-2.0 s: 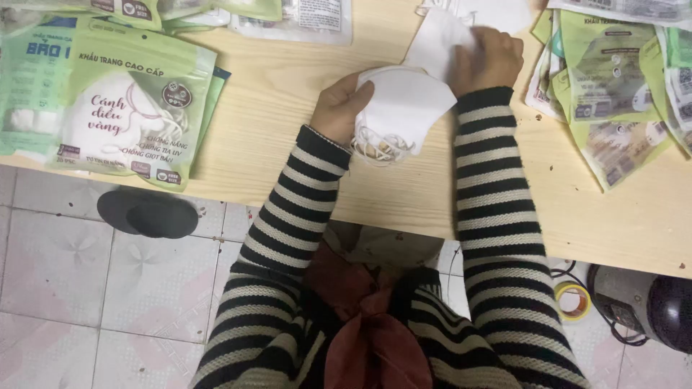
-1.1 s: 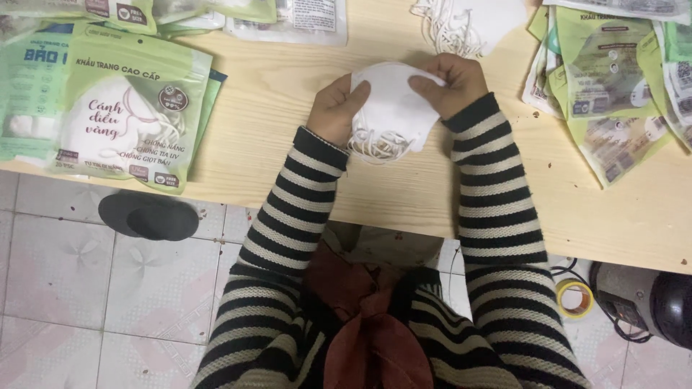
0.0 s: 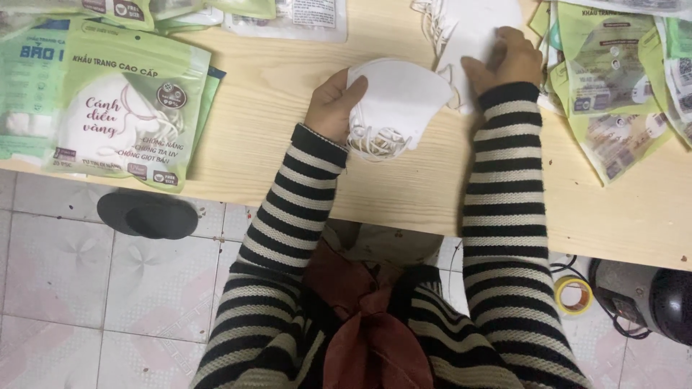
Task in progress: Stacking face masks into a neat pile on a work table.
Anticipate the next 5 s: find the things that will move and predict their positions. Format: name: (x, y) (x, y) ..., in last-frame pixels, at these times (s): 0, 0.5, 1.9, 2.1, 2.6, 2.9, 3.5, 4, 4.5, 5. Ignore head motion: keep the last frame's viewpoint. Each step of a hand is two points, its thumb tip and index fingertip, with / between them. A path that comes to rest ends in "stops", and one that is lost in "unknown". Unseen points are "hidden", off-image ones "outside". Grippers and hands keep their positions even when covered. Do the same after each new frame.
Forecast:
stack of white face masks: (394, 106) (388, 104) (390, 106) (391, 106) (390, 105) (383, 112) (380, 110) (392, 108) (386, 101) (387, 102)
white face mask: (476, 49) (481, 47) (455, 44) (453, 48) (484, 36) (439, 66) (425, 74) (399, 95) hidden hidden
white face mask: hidden hidden hidden hidden hidden hidden hidden hidden (468, 16) (463, 31)
left hand: (364, 79)/(373, 68) (360, 78)/(368, 65) (371, 81)/(377, 74) (367, 80)/(374, 74) (366, 81)/(373, 74) (361, 69)/(378, 72) (358, 75)/(366, 62) (369, 81)/(383, 77) (350, 72)/(364, 76) (356, 72)/(369, 64)
right hand: (466, 61)/(500, 33) (508, 29)/(520, 34) (451, 68)/(459, 57) (457, 59)/(490, 26) (511, 30)/(533, 14) (480, 50)/(489, 31) (459, 52)/(465, 49) (411, 70)/(418, 70) (433, 45)/(466, 18) (465, 50)/(511, 14)

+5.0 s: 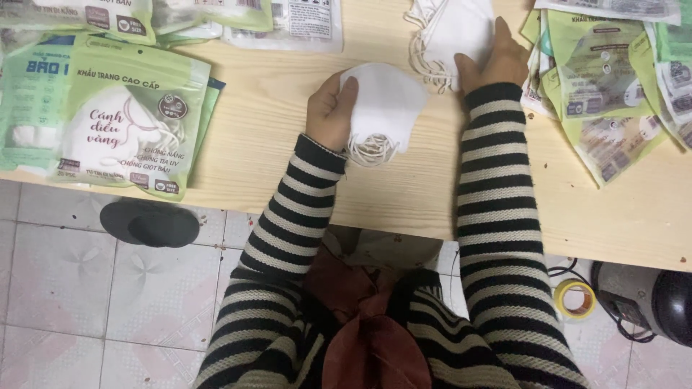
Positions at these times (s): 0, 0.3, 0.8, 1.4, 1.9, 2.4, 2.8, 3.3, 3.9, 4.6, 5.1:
white face mask: (456, 38) (467, 28) (385, 91) hidden hidden hidden hidden hidden hidden hidden hidden
white face mask: hidden hidden (460, 34) (457, 31) (473, 34) (395, 88) (388, 94) hidden hidden hidden hidden
white face mask: hidden hidden hidden hidden hidden (456, 17) (456, 17) (429, 67) (389, 102) hidden hidden
white face mask: hidden hidden hidden hidden hidden hidden hidden hidden (457, 13) (454, 29) (451, 36)
left hand: (352, 79)/(365, 71) (353, 83)/(367, 78) (339, 75)/(356, 75) (352, 80)/(363, 71) (350, 81)/(360, 72) (346, 80)/(359, 69) (340, 75)/(349, 92) (348, 84)/(343, 58) (354, 88)/(362, 68) (353, 91)/(365, 83) (353, 90)/(366, 82)
right hand: (459, 56)/(502, 21) (483, 40)/(496, 42) (395, 97)/(401, 76) (470, 40)/(498, 20) (499, 31)/(514, 22) (422, 73)/(430, 58) (408, 79)/(418, 68) (463, 43)/(468, 48) (438, 39)/(436, 30) (452, 78)/(460, 60) (455, 54)/(473, 40)

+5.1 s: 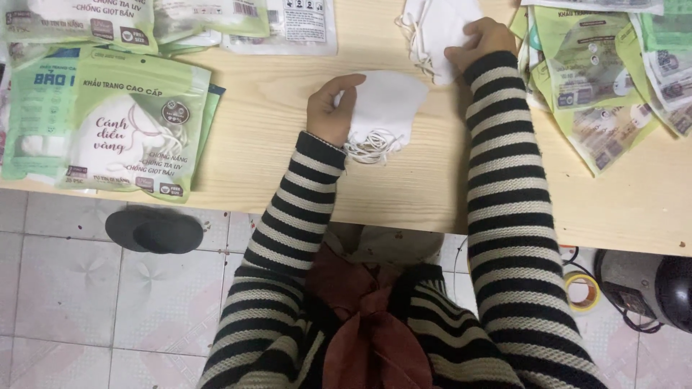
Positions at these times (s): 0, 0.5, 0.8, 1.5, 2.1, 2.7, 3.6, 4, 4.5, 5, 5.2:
stack of white face masks: (383, 111) (381, 111) (380, 113) (380, 117) (386, 109) (371, 101) (378, 110) (384, 104) (384, 106) (384, 105) (372, 111)
white face mask: (443, 35) (443, 34) (466, 37) (388, 92) (388, 98) hidden hidden hidden hidden hidden hidden
white face mask: hidden hidden hidden (443, 20) (443, 20) (434, 18) (448, 42) (385, 96) (386, 99) (385, 98) (416, 68)
left hand: (350, 89)/(363, 81) (350, 90)/(361, 81) (354, 89)/(361, 80) (352, 82)/(370, 88) (341, 79)/(357, 72) (327, 70)/(336, 63) (346, 79)/(355, 72) (334, 76)/(343, 64) (339, 77)/(352, 62) stops
right hand: (448, 52)/(465, 37) (461, 37)/(475, 33) (486, 16)/(500, 11) (409, 74)/(413, 74) (402, 76)/(402, 78) (471, 1)/outside (471, 42)/(483, 15) (414, 87)/(417, 65) (415, 80)/(418, 102) (416, 78)/(416, 108) (455, 57)/(451, 78)

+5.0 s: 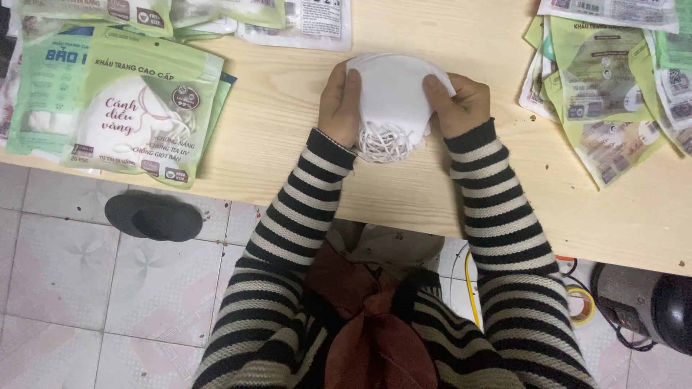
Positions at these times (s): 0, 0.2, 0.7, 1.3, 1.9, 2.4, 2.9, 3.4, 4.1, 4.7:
stack of white face masks: (396, 103) (383, 108) (396, 105) (390, 106) (445, 64) (441, 58) (455, 56) (462, 50) stops
small bunch of white face masks: hidden hidden hidden (324, 70) (376, 90) (379, 95) (375, 91) (379, 91) (389, 99) (387, 95)
white face mask: (398, 95) (431, 67) (398, 97) hidden hidden hidden hidden hidden hidden hidden
white face mask: hidden hidden hidden hidden hidden (444, 41) (470, 47) (490, 38) (395, 93) hidden
left hand: (354, 71)/(368, 59) (351, 71)/(367, 62) (352, 72)/(365, 63) (273, 67)/(290, 62) (340, 66)/(354, 59) (353, 70)/(366, 62) (345, 68)/(358, 61) (347, 68)/(362, 61) (359, 72)/(372, 59) (355, 69)/(368, 59)
right hand: (429, 77)/(427, 108) (470, 58)/(465, 79) (423, 79)/(425, 103) (380, 133)/(383, 98) (501, 41)/(484, 26) (438, 58)/(471, 17) (497, 41)/(517, 34) (523, 29)/(528, 43) (410, 79)/(415, 83) (459, 66)/(487, 40)

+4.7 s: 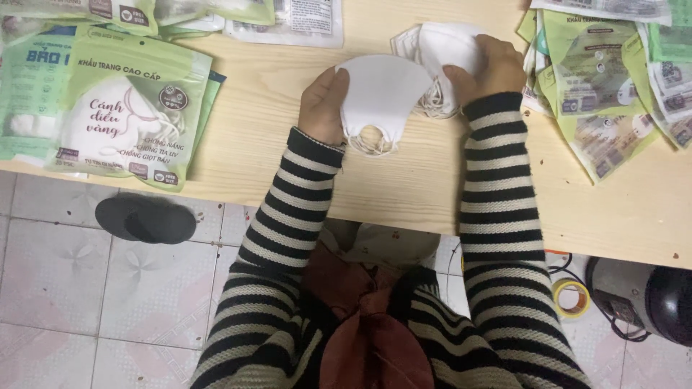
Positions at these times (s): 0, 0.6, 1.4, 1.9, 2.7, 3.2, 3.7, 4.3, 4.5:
small bunch of white face masks: (378, 97) (378, 97) (368, 99) (363, 95) (382, 103) (384, 106) (376, 101) (382, 105) (385, 105)
white face mask: (452, 52) (451, 57) (424, 75) (410, 93) (385, 100) hidden hidden hidden hidden
white face mask: hidden hidden hidden hidden hidden (450, 53) (464, 47) (389, 97) (387, 99)
left hand: (345, 72)/(358, 62) (343, 72)/(357, 62) (342, 71)/(357, 64) (331, 69)/(347, 63) (352, 78)/(366, 68) (354, 79)/(367, 73) (346, 76)/(359, 70) (346, 73)/(363, 72) (356, 80)/(368, 71)
right hand: (451, 67)/(478, 40) (472, 51)/(477, 44) (460, 48)/(458, 48) (431, 63)/(427, 65) (426, 58)/(424, 58) (445, 63)/(469, 60) (490, 37)/(500, 40) (404, 81)/(413, 82) (403, 80)/(409, 77)

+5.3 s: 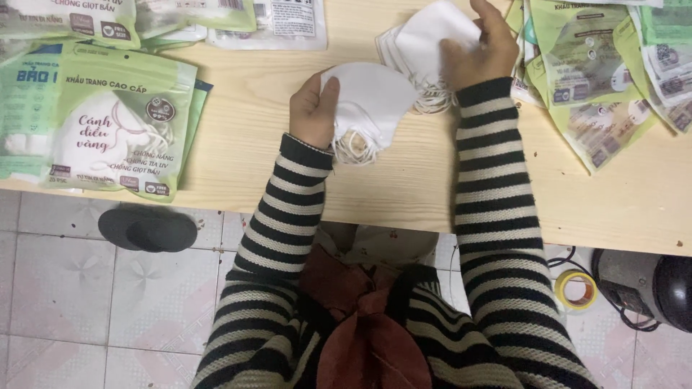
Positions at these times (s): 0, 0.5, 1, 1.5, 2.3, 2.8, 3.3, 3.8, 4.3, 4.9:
small bunch of white face masks: (368, 105) (360, 100) (353, 105) (358, 99) (372, 110) (372, 110) (369, 108) (361, 117) (369, 108) (369, 110)
white face mask: (435, 41) (444, 40) (364, 81) (362, 91) hidden hidden hidden hidden hidden hidden
white face mask: hidden hidden hidden hidden (440, 47) (443, 45) (446, 47) (390, 71) (373, 101) hidden
left hand: (335, 80)/(344, 70) (324, 78)/(333, 65) (312, 74)/(326, 68) (327, 79)/(336, 67) (336, 95)/(358, 82) (341, 93)/(355, 79) (337, 91)/(351, 76) (329, 72)/(341, 66) (335, 82)/(352, 79) (339, 87)/(350, 81)
right hand: (453, 42)/outside (472, 44)/(470, 21) (392, 93)/(381, 62) (391, 91)/(382, 62) (444, 58)/(477, 17) (476, 47)/(488, 49) (484, 31)/(484, 28) (428, 54)/(438, 56) (469, 37)/(478, 30) (438, 61)/(495, 13)

